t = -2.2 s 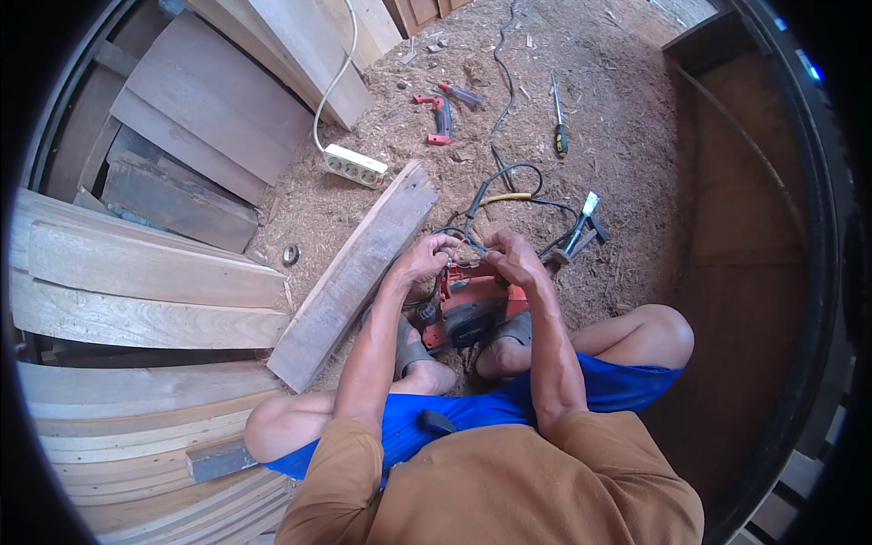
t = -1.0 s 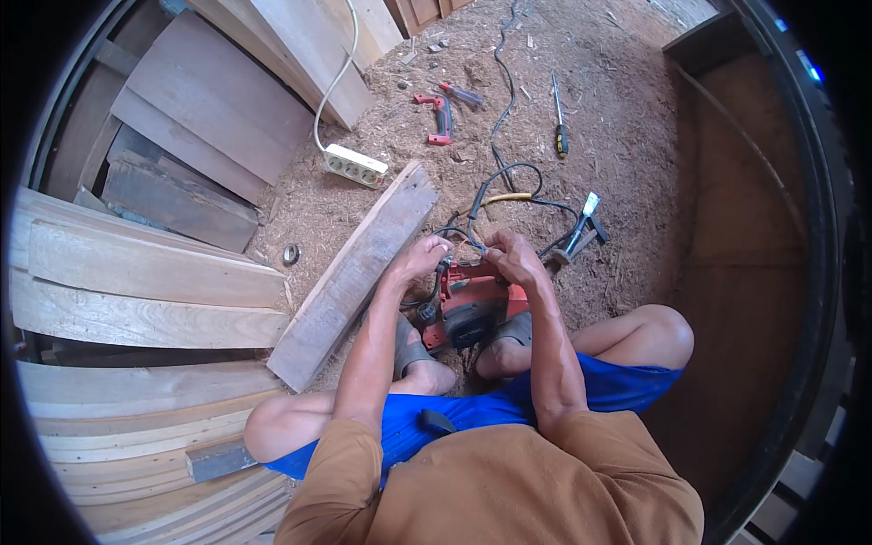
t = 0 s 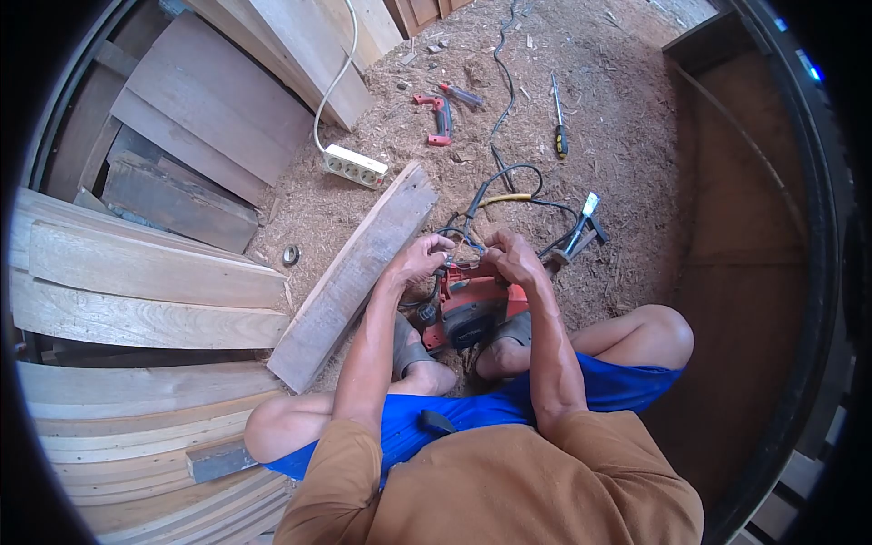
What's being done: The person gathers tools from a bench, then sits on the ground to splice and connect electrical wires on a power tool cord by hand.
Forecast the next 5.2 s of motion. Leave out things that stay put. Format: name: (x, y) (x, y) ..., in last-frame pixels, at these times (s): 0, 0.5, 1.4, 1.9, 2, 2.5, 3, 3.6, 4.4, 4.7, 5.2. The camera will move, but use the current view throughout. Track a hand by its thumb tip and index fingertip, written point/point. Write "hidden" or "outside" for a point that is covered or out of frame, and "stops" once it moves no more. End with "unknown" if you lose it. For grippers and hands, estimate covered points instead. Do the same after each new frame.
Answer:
left hand: (444, 257)/(453, 248) (445, 259)/(452, 250) (445, 258)/(453, 250) (445, 258)/(452, 250) (445, 259)/(453, 249) (453, 259)/(458, 250) (481, 264)/(477, 256) (469, 258)/(474, 255) (476, 243)/(465, 253) (490, 258)/(488, 267) (480, 257)/(481, 263)

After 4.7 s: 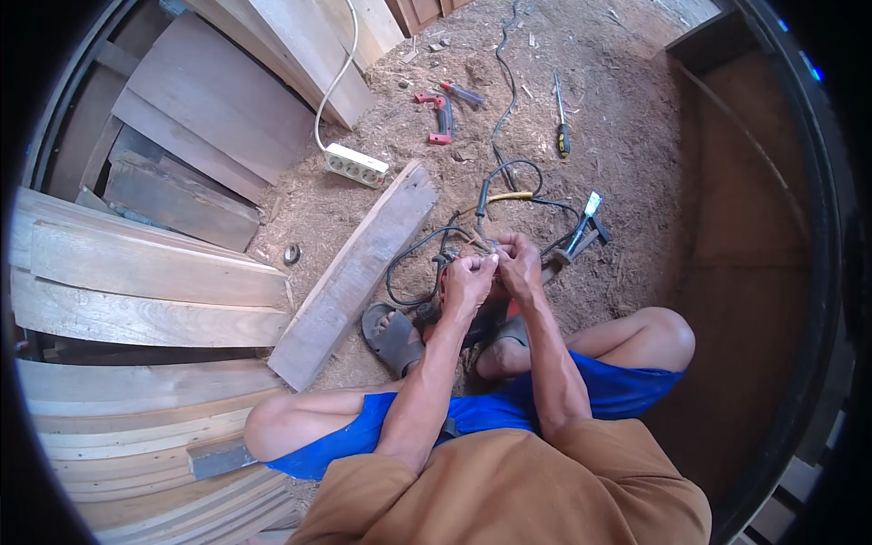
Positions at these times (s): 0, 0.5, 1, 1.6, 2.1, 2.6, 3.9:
left hand: (491, 257)/(488, 267) (480, 256)/(482, 263) (480, 263)/(479, 266) (474, 262)/(472, 262) stops
right hand: (496, 249)/(499, 240) (491, 255)/(494, 247) (490, 262)/(489, 250) (488, 264)/(486, 257) (486, 267)/(485, 262) (486, 260)/(478, 256) (487, 263)/(485, 259)

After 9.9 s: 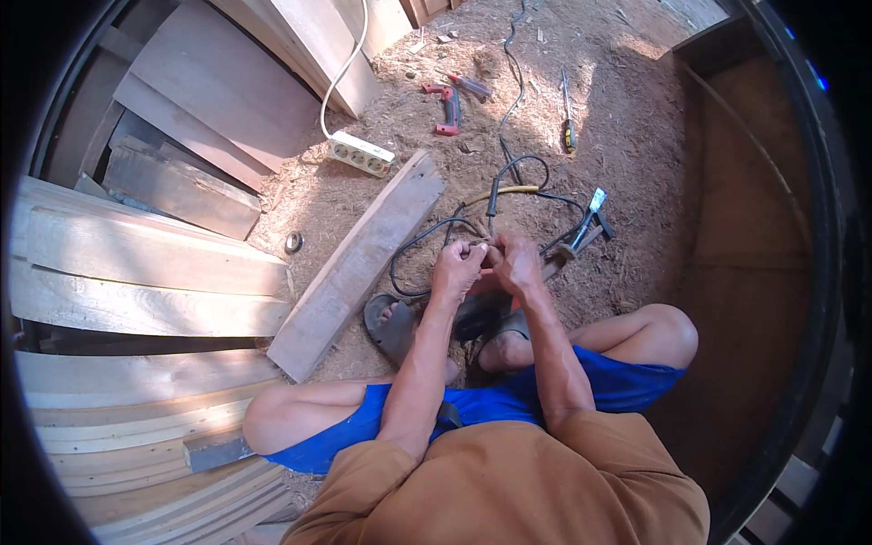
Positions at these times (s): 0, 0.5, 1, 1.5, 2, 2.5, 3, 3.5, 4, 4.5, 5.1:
left hand: (484, 243)/(481, 253) (480, 244)/(483, 253) (479, 247)/(482, 252) (447, 235)/(448, 238) (402, 226)/(404, 222) (377, 224)/(386, 226) (390, 304)/(397, 301) (414, 308)/(406, 306) (492, 260)/(487, 257) (488, 252)/(485, 256) (489, 245)/(491, 244)

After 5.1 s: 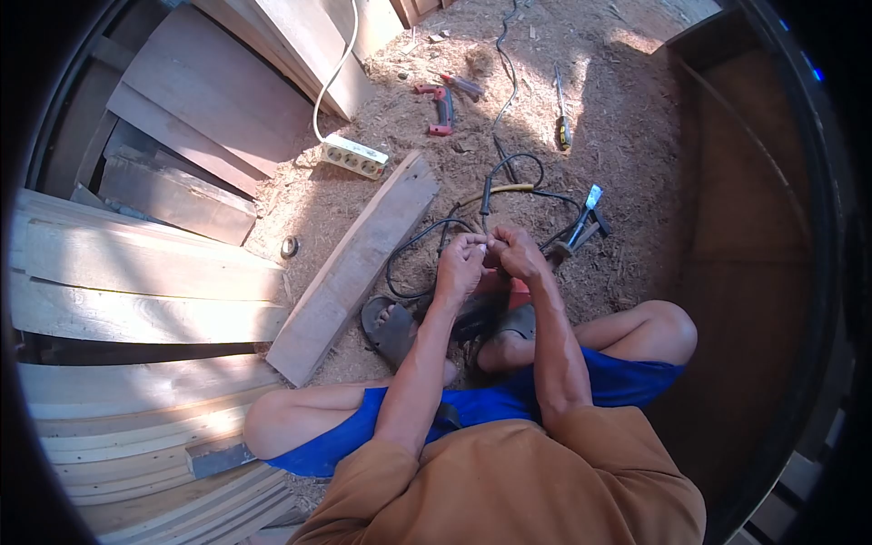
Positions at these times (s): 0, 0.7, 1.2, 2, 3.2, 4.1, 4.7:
left hand: (484, 245)/(486, 244) (479, 245)/(479, 251) (479, 248)/(477, 254) (475, 247)/(476, 252) (475, 250)/(476, 258) (470, 255)/(467, 260) (439, 232)/(441, 232)
right hand: (488, 240)/(490, 247) (485, 242)/(489, 246) (485, 241)/(488, 245) (484, 242)/(488, 246) (484, 253)/(487, 251) (490, 242)/(488, 239) (488, 241)/(491, 228)

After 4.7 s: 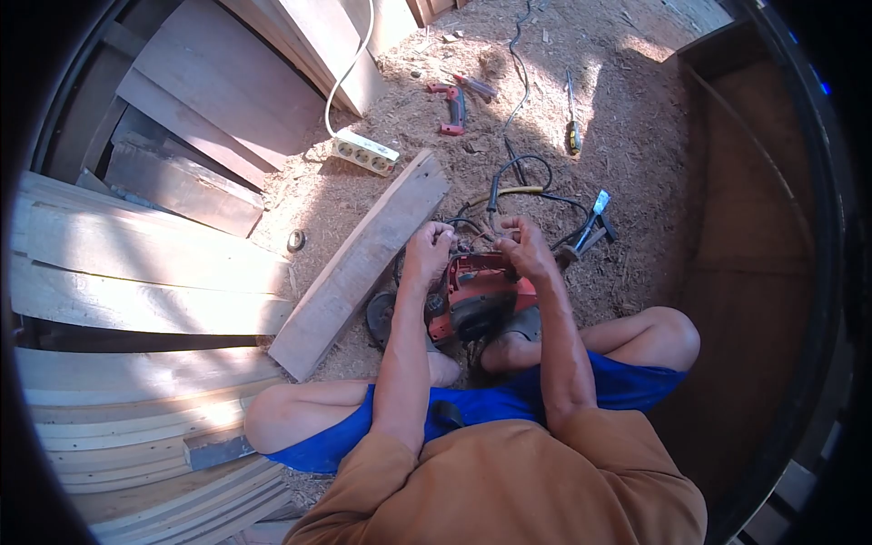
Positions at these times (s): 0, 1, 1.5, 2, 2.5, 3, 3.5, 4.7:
left hand: (448, 231)/(451, 231) (460, 240)/(469, 240) (460, 240)/(465, 232) (457, 249)/(463, 249) (457, 249)/(466, 248) (466, 257)/(467, 251) (464, 262)/(460, 257) (458, 251)/(463, 240)
right hand: (497, 242)/(501, 229) (486, 241)/(479, 235) (491, 243)/(486, 238) (489, 254)/(486, 246) (475, 251)/(474, 248) (476, 253)/(476, 250) (500, 236)/(496, 233) (471, 241)/(478, 229)

